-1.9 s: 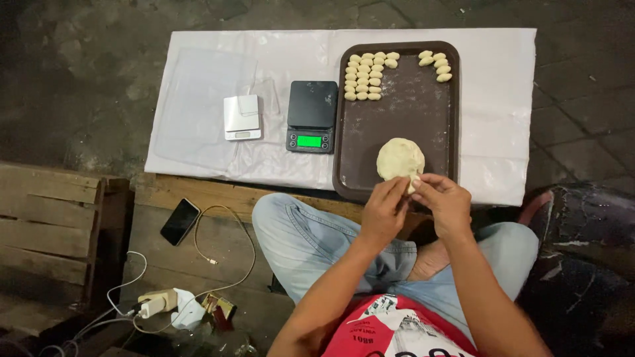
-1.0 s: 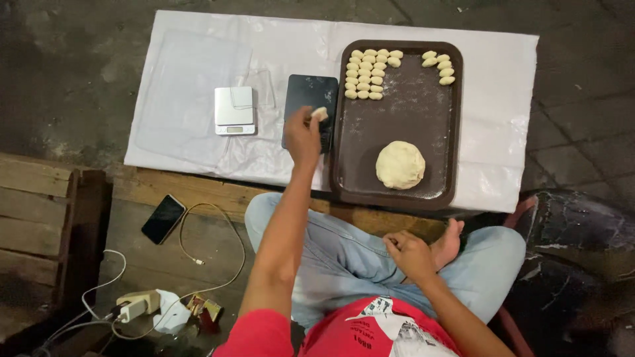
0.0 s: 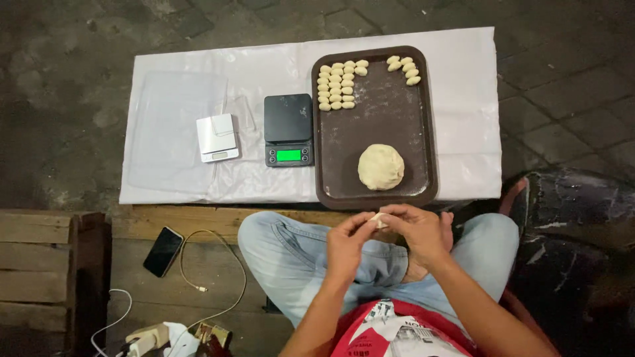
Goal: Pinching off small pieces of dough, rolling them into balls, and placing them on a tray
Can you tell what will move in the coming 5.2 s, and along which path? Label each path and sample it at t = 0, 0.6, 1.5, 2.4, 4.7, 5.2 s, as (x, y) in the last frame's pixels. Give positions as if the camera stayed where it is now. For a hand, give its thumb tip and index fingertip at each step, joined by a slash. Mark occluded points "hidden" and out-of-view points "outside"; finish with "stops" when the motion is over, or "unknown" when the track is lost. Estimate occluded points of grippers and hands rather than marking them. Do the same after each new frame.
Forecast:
small dough piece: (379, 220) (385, 213) (392, 212) (414, 207) hidden hidden
left hand: (376, 220)/(374, 211) (382, 216)/(380, 206) (395, 221)/(393, 212) (381, 163)/(376, 158) (396, 230)/(394, 212) (396, 235)/(397, 221)
right hand: (383, 215)/(384, 206) (387, 221)/(391, 204) (392, 218)/(395, 203) (419, 210)/(417, 201) (423, 246)/(388, 197) (405, 190)/(398, 178)

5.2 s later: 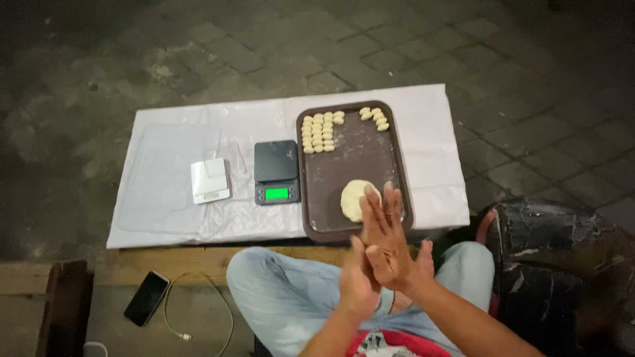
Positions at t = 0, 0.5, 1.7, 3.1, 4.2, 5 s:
small dough piece: hidden hidden (369, 251) (345, 134) (338, 125) (338, 125)
left hand: (375, 263)/(376, 249) (354, 247)/(370, 230) (356, 219)/(368, 203) (330, 221)/(330, 213) (332, 221)/(332, 219) (336, 242)/(337, 233)
right hand: (376, 213)/(367, 199) (351, 270)/(348, 226) (379, 210)/(374, 176) (343, 139)/(345, 131) (377, 141)/(377, 133) (451, 204)/(459, 198)

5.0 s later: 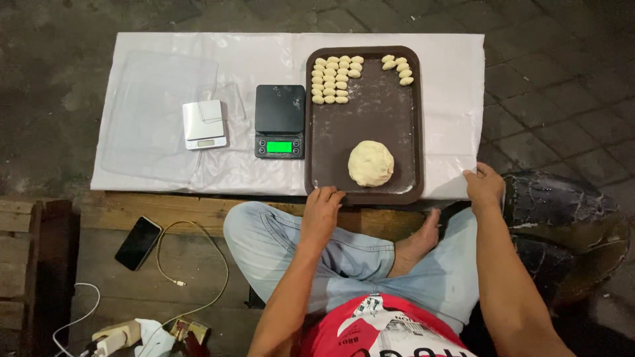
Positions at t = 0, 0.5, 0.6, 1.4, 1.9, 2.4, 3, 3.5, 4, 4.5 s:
small dough piece: hidden hidden hidden (382, 187) (355, 178) (284, 116) (377, 203) (374, 214) (377, 210) (371, 212)
left hand: (341, 205)/(343, 195) (346, 204)/(342, 187) (355, 202)/(348, 182) (380, 186)/(381, 156) (358, 176)/(355, 169) (280, 114)/(272, 112) (372, 208)/(370, 201) (369, 213)/(370, 206) (373, 212)/(371, 206) (372, 212)/(374, 212)
right hand: (463, 173)/(472, 167) (442, 171)/(452, 159) (404, 177)/(414, 162) (384, 182)/(388, 171) (386, 179)/(376, 173) (386, 226)/(380, 220) (372, 214)/(378, 193) (380, 217)/(383, 208) (379, 213)/(381, 203) (371, 216)/(375, 203)

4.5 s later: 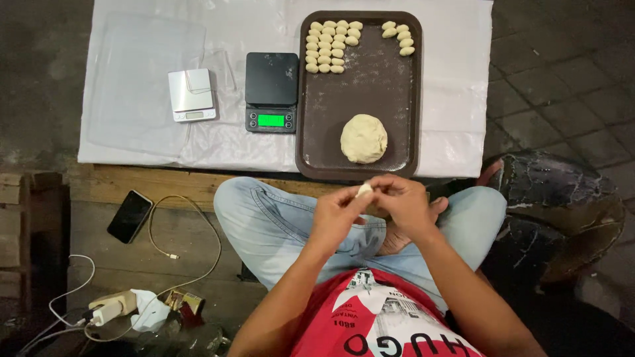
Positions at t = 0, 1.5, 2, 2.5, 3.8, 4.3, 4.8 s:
small dough piece: (365, 190) hidden hidden hidden hidden hidden (364, 173)
left hand: (366, 191)/(368, 191) (359, 221)/(370, 193) (361, 264)/(352, 228) (370, 218)/(350, 181) (359, 206)/(376, 192) (352, 169)/(369, 159) (342, 145)/(367, 131)
right hand: (365, 195)/(369, 182) (353, 229)/(360, 174) (400, 216)/(402, 173) (336, 258)/(334, 216) (384, 217)/(391, 171) (359, 174)/(365, 136) (377, 152)/(376, 104)

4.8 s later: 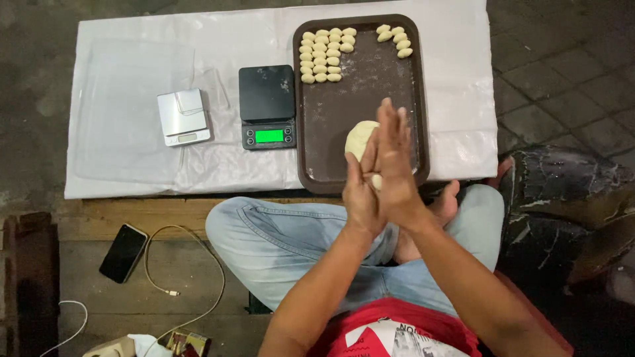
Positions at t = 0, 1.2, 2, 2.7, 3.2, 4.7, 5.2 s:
small dough piece: (377, 181) (383, 168) (375, 157) (353, 65) (346, 55) stops
left hand: (349, 153)/(374, 135) (367, 154)/(379, 131) (373, 159)/(372, 151) (321, 132)/(322, 121) (331, 134)/(335, 126) (387, 170)/(376, 136) (403, 160)/(389, 125)
right hand: (394, 155)/(386, 102) (386, 174)/(387, 161) (379, 162)/(379, 148) (354, 73)/(356, 60) (351, 59)/(349, 47) (391, 149)/(393, 136) (399, 147)/(403, 135)

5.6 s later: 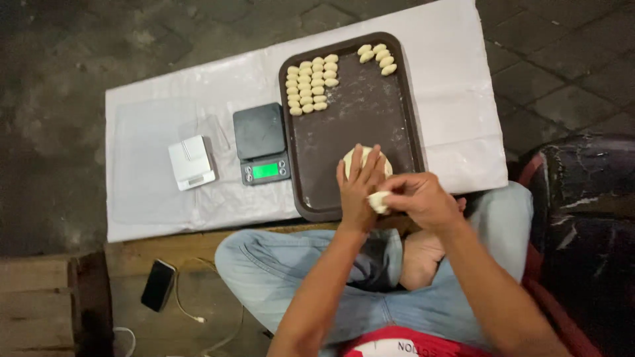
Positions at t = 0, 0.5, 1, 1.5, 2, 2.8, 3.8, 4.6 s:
small dough piece: (379, 201) (348, 183) (263, 137) (304, 142) (364, 173) (371, 176) (371, 178) hidden
left hand: (392, 182)/(383, 157) (348, 183)/(345, 173) (256, 134)/(251, 132) (299, 147)/(297, 142) (352, 171)/(350, 166) (369, 184)/(366, 169) (363, 182)/(365, 171) (363, 175)/(371, 178)
right hand: (381, 195)/(382, 181) (381, 197)/(376, 174) (373, 241)/(368, 232) (355, 192)/(360, 175) (376, 180)/(382, 170) (379, 176)/(384, 168) (380, 180)/(379, 179) (360, 184)/(367, 174)

